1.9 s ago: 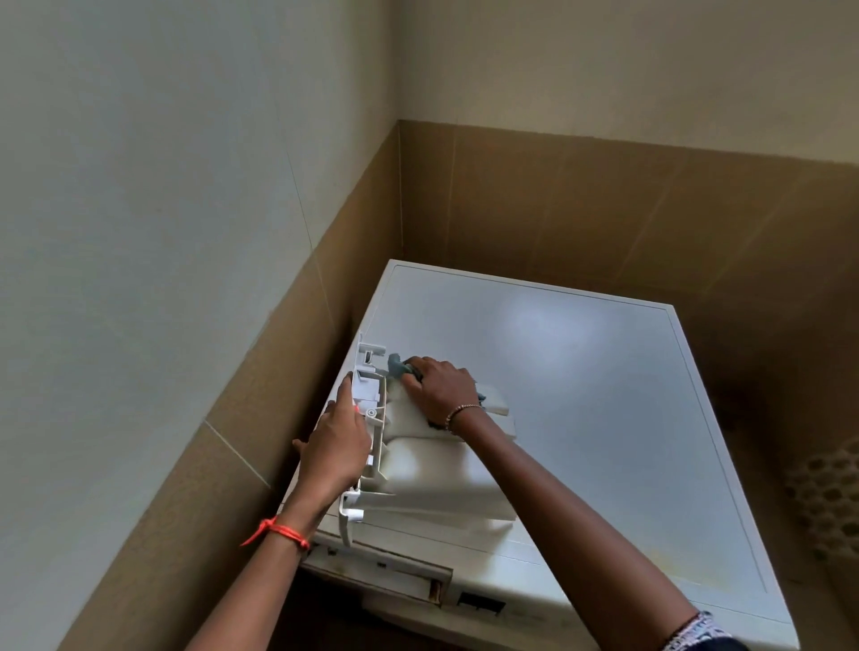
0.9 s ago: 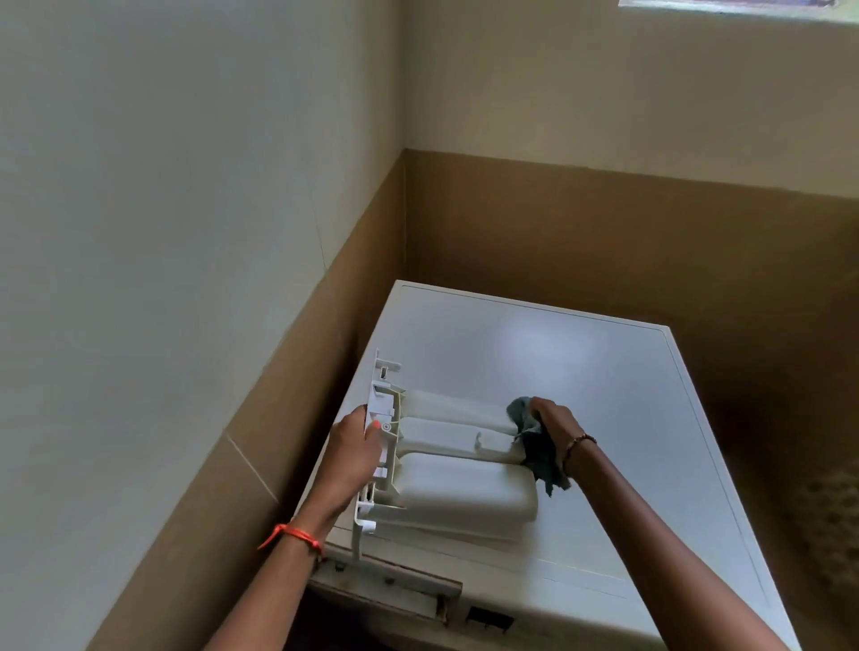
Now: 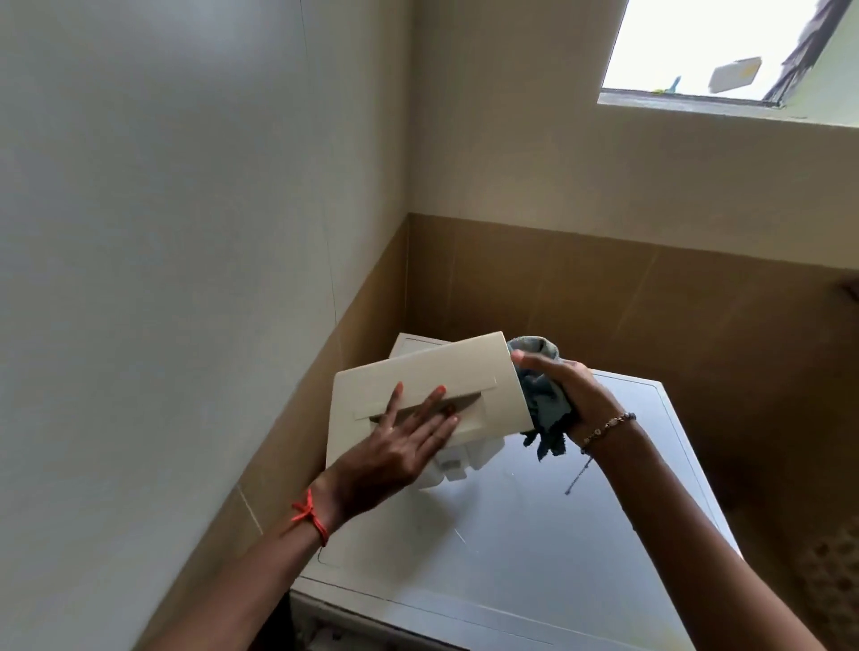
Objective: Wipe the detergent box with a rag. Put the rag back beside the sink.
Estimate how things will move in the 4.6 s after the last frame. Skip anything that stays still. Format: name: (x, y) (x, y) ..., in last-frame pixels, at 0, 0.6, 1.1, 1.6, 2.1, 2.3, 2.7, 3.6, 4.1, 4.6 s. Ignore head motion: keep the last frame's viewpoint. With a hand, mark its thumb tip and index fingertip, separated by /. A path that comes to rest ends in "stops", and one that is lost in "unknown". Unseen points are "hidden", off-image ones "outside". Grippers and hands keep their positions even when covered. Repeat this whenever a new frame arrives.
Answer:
white detergent drawer with blue insert: (429, 400) (454, 439) (426, 490) (408, 506) (440, 462) stops
grey-blue rag: (542, 397) (567, 469) (532, 556) (515, 587) (556, 547) (561, 488) (579, 406) (682, 315) (644, 277) (634, 277)
left hand: (414, 437)/(447, 408) (406, 491)/(356, 373) (352, 538)/(351, 479) (332, 545)/(334, 496) (331, 468)/(324, 415) (422, 399)/(426, 386) (570, 332)/(568, 335) (664, 190)/(637, 213) (602, 156)/(591, 160) (578, 178)/(597, 195)
right hand: (513, 357)/(510, 368) (534, 452)/(540, 440) (511, 543)/(522, 519) (489, 577)/(499, 553) (565, 500)/(534, 495) (583, 437)/(540, 434) (598, 338)/(573, 317) (793, 198)/(788, 157) (751, 200)/(762, 198) (742, 195)/(743, 209)

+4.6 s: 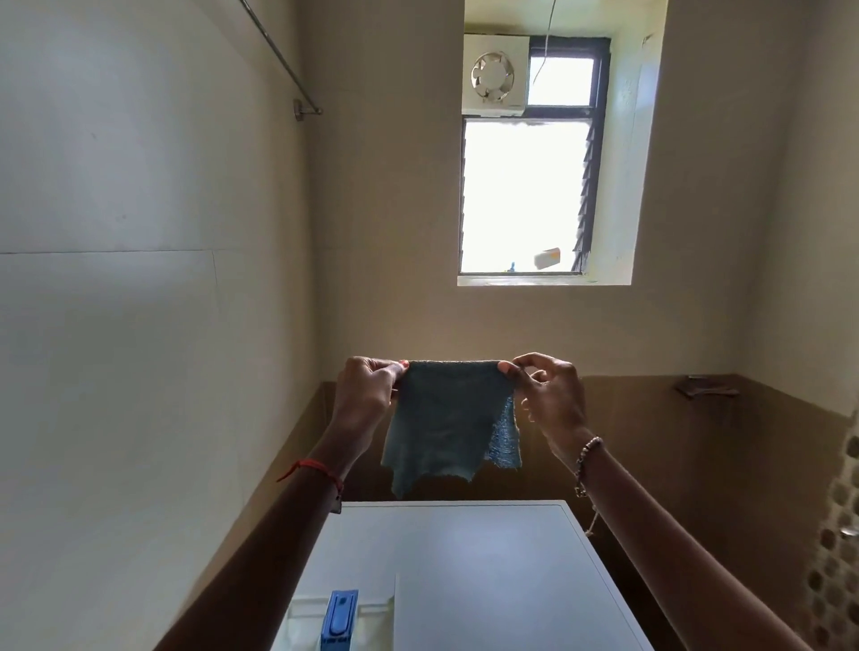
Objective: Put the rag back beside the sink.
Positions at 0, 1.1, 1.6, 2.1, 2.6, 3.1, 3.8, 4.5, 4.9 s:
grey-blue rag: (452, 420) (451, 479) (448, 453) (444, 472) (459, 464) (445, 468) (479, 485) (461, 470) (450, 438)
left hand: (402, 361)/(412, 372) (444, 382)/(460, 381) (408, 438)/(423, 423) (378, 461)/(382, 470) (396, 420)/(402, 442) (389, 379)/(395, 389) (392, 452)/(405, 476) (365, 427)/(368, 409) (347, 397)/(346, 380)
right hand: (497, 360)/(504, 367) (448, 429)/(434, 427) (497, 384)/(491, 399) (503, 416)/(489, 385) (521, 407)/(517, 398) (530, 415)/(521, 411) (529, 378)/(517, 394) (546, 425)/(541, 409) (558, 397)/(549, 381)

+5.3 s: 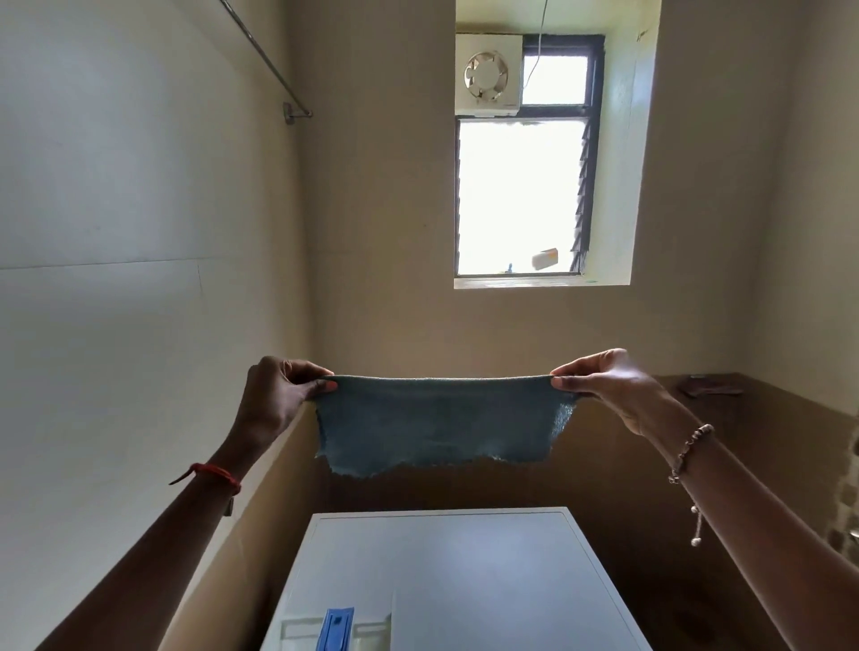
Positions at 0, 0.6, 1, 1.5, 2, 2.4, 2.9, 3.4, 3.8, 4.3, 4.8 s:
grey-blue rag: (440, 421) (447, 416) (459, 484) (452, 448) (442, 461) (453, 458) (460, 468) (495, 471) (489, 475) (499, 458) (492, 465)
left hand: (333, 383)/(328, 370) (331, 363)/(342, 380) (382, 396)/(376, 397) (356, 382)/(369, 388) (424, 381)/(455, 393) (445, 381)/(467, 383) (454, 394)/(431, 362) (460, 487)/(456, 503) (423, 447)/(429, 435) (427, 432)/(432, 424) (439, 434)/(467, 473)
right hand: (549, 386)/(549, 378) (552, 362)/(557, 371) (510, 390)/(525, 391) (528, 361)/(527, 364) (448, 400)/(448, 397) (446, 390)/(447, 378) (456, 394)/(451, 383) (476, 401)/(468, 388) (520, 415)/(518, 412) (524, 380)/(523, 394) (513, 379)/(503, 390)

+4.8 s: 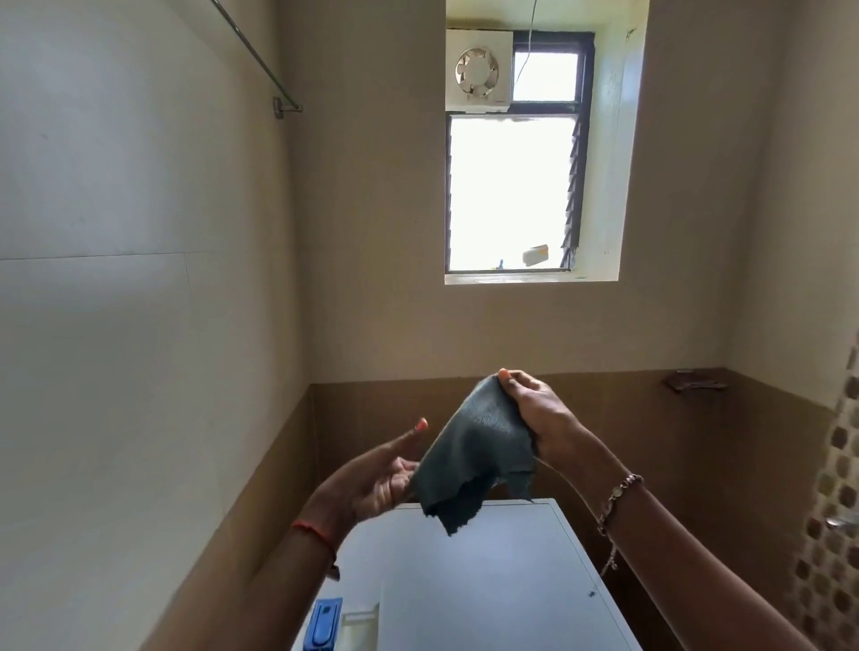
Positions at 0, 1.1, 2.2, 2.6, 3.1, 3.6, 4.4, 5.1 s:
grey-blue rag: (476, 454) (442, 454) (613, 600) outside hidden hidden hidden hidden
left hand: (425, 424)/(452, 462) (395, 423)/(407, 439) (557, 552)/(565, 548) outside unknown
right hand: (497, 370)/(487, 381) (481, 419)/(479, 436) (621, 575)/(609, 574) outside unknown

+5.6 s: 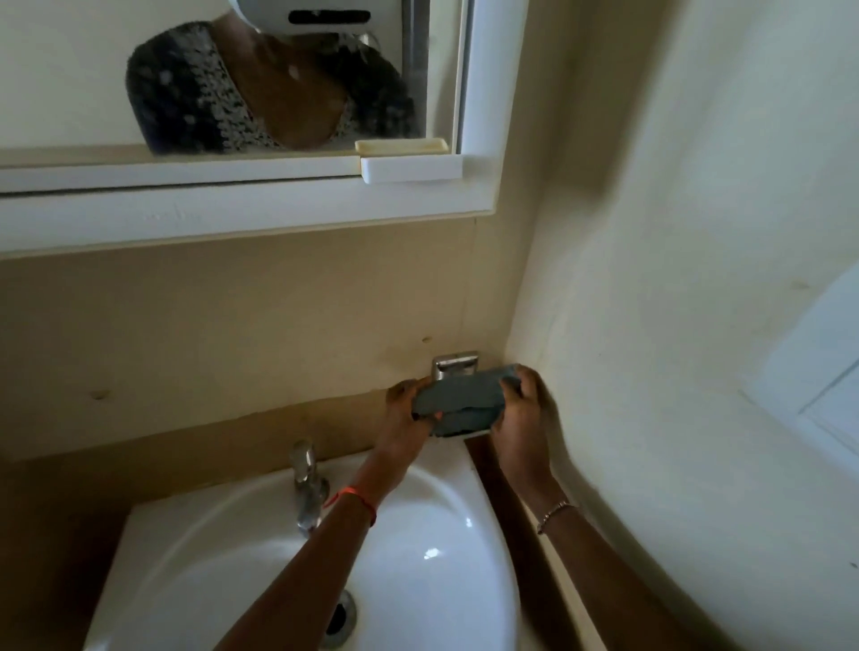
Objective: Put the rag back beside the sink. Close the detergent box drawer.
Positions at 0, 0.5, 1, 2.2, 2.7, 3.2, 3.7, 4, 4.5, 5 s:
grey-blue rag: (464, 401) (462, 408) (414, 484) hidden hidden hidden hidden hidden hidden hidden
left hand: (434, 417)/(430, 380) (424, 445)/(405, 387) outside unknown
right hand: (509, 411)/(506, 378) (475, 404)/(503, 382) outside/(40, 646) unknown

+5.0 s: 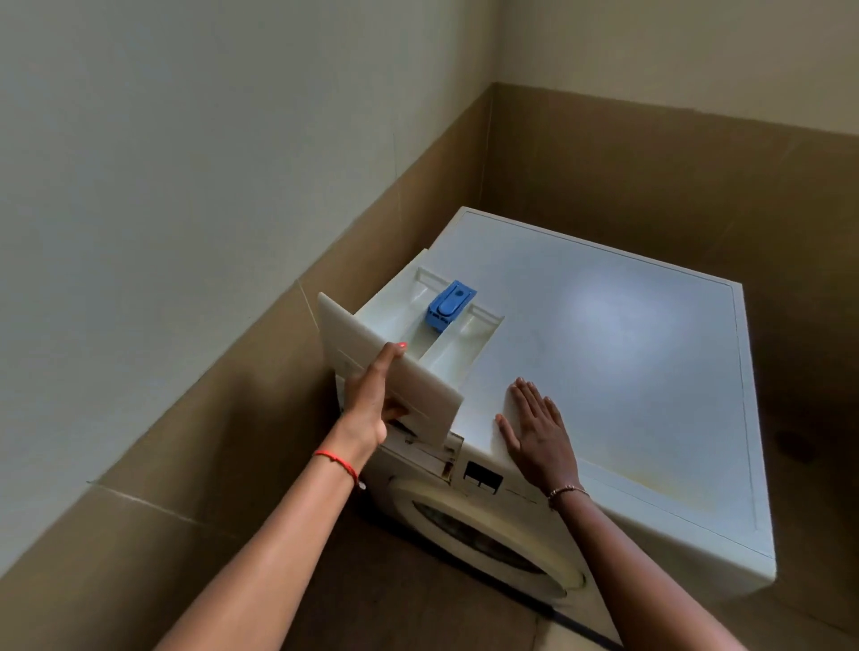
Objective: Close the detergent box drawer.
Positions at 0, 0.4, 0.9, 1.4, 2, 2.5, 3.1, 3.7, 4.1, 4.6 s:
white detergent drawer with blue insert: (409, 349) (333, 435) (336, 525) (345, 510) (352, 490) (347, 495) stops
left hand: (406, 346)/(389, 361) (315, 469)/(302, 461) (309, 573)/(296, 563) (315, 552)/(314, 545) (327, 530)/(326, 524) (320, 542)/(323, 528) (317, 554)/(323, 537) (322, 551)/(325, 536) stops
right hand: (501, 415)/(517, 380) (500, 416)/(516, 382) (499, 416)/(513, 382) (499, 413)/(512, 382) (498, 414)/(509, 384) (498, 415)/(507, 388) stops

